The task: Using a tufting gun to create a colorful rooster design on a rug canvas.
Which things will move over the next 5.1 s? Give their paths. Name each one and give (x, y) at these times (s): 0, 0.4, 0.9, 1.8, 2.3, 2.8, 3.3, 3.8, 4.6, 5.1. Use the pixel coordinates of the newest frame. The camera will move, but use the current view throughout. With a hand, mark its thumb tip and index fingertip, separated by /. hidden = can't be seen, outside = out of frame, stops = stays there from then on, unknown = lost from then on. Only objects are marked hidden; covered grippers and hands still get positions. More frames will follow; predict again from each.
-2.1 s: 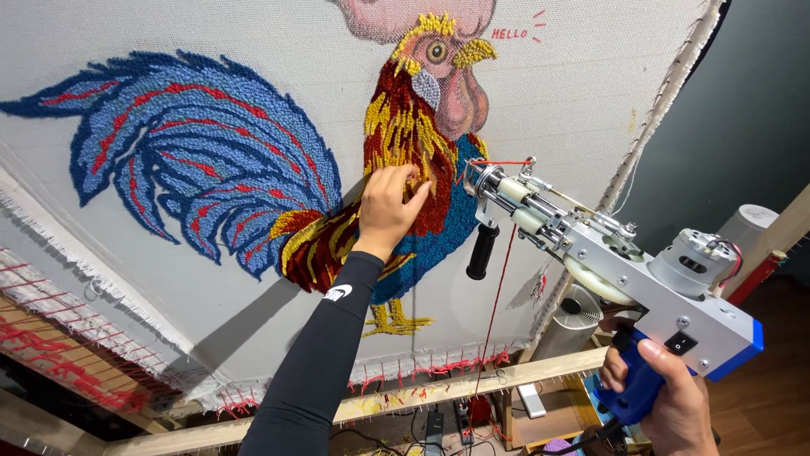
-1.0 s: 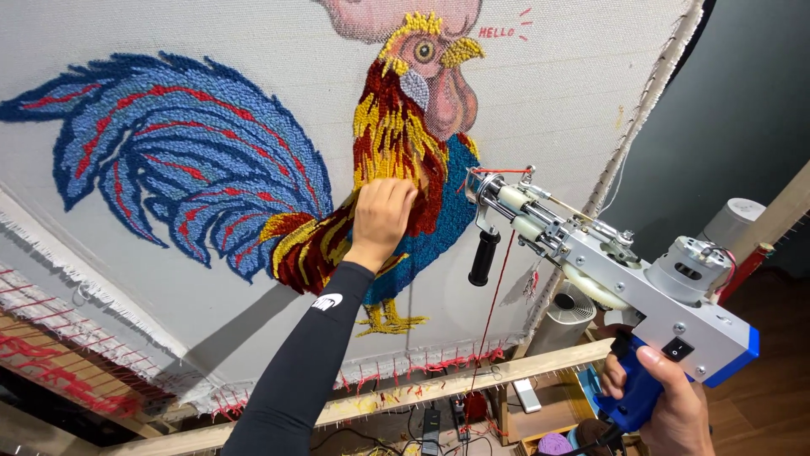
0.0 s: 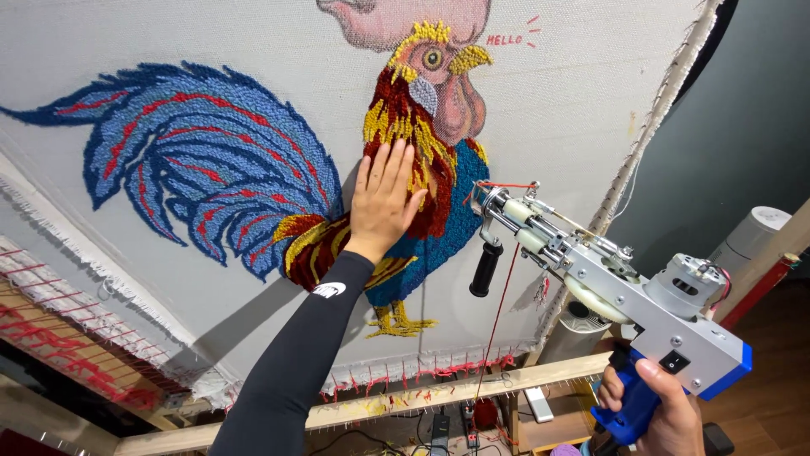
silver and blue tufting gun: (624, 301) (621, 304) (637, 305) (620, 310) (613, 325) (618, 318) (618, 315) (615, 317) (610, 322) (607, 320)
left hand: (422, 190)/(409, 151) (427, 192)/(413, 176) (435, 196)/(427, 192) (488, 291)/(480, 256) (513, 290)/(504, 262) (513, 274)/(515, 274) (514, 273)/(512, 277) (512, 277)/(507, 281) (510, 278)/(507, 263) (513, 280)/(506, 270)
right hand: (645, 365)/(614, 347) (640, 367)/(606, 347) (658, 368)/(630, 350) (653, 381)/(599, 356) (649, 397)/(601, 371) (653, 389)/(615, 358) (647, 381)/(612, 358) (644, 383)/(608, 359) (637, 389)/(598, 368) (631, 393)/(609, 362)

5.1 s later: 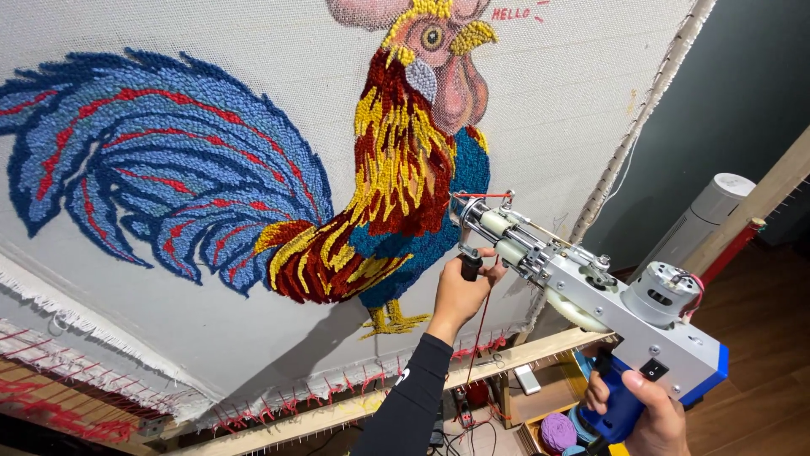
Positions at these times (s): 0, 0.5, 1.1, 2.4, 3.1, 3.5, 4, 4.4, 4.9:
silver and blue tufting gun: (601, 303) (610, 311) (626, 318) (599, 311) (593, 313) (593, 313) (587, 311) (575, 305) (578, 297)
left hand: (502, 268)/(494, 257) (519, 275)/(505, 262) (535, 283)/(518, 269) (511, 277)/(501, 272) (508, 279)/(499, 277) (508, 280)/(498, 278) (505, 277)/(496, 277) (496, 271)/(488, 271) (490, 262)/(483, 260)
right hand: (631, 376)/(604, 343) (640, 390)/(630, 339) (659, 396)/(648, 342) (633, 385)/(621, 340) (625, 386)/(617, 342) (625, 386)/(616, 343) (619, 384)/(611, 338) (606, 375)/(591, 341) (608, 368)/(588, 331)

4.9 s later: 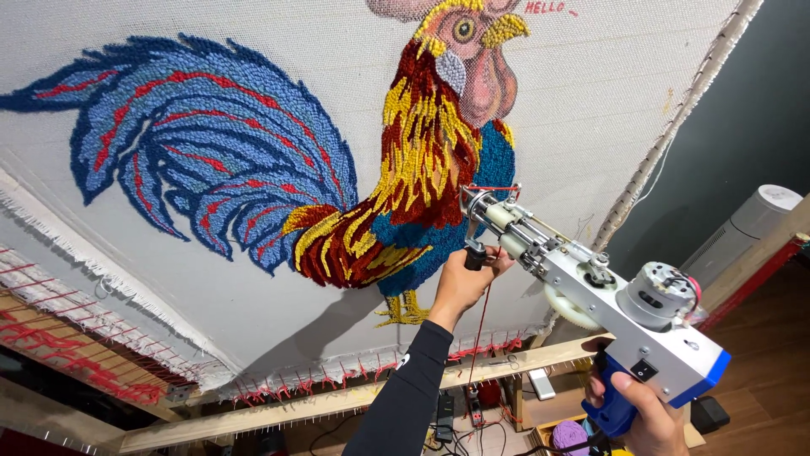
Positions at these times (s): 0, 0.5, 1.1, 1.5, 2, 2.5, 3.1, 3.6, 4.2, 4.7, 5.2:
silver and blue tufting gun: (597, 303) (603, 307) (602, 309) (600, 308) (601, 308) (587, 313) (583, 317) (579, 322) (563, 356) (553, 311) (542, 280)
left hand: (509, 261)/(502, 259) (512, 263)/(504, 258) (508, 263)/(503, 259) (507, 259)/(500, 257) (507, 260)/(500, 258) (489, 268)/(485, 271) (480, 268)/(479, 272) (477, 277)/(477, 279) (462, 313)/(462, 313) (449, 264)/(451, 267) (433, 234)/(437, 239)
right hand: (623, 377)/(606, 339) (627, 384)/(605, 346) (622, 386)/(598, 348) (623, 386)/(607, 340) (626, 387)/(613, 340) (617, 393)/(606, 343) (611, 393)/(591, 350) (607, 398)/(586, 357) (589, 432)/(577, 390) (575, 398)/(566, 349) (560, 366)/(555, 320)

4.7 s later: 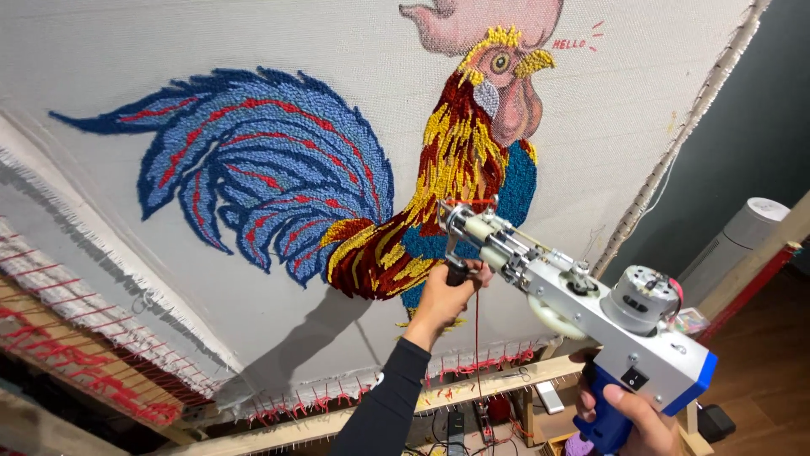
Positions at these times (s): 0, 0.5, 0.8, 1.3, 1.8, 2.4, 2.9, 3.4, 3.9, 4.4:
silver and blue tufting gun: (587, 313) (579, 284) (578, 283) (536, 273) (517, 268) (521, 258) (555, 274) (601, 286) (603, 302) (596, 306)
left hand: (487, 272)/(486, 275) (473, 244)/(473, 249) (472, 243)/(472, 249) (467, 235)/(461, 236) (455, 235)/(462, 231) (452, 223)/(463, 218) (474, 235)/(474, 237) (498, 239)/(499, 235) (465, 245)/(461, 220) (420, 170)/(418, 164)
right hand: (615, 391)/(599, 348) (602, 362)/(588, 322) (601, 361)/(589, 320) (528, 336)/(528, 317) (497, 315)/(496, 317) (505, 302)/(491, 311) (559, 341)/(541, 339) (614, 362)/(570, 340) (615, 372)/(580, 353) (608, 377)/(571, 355)

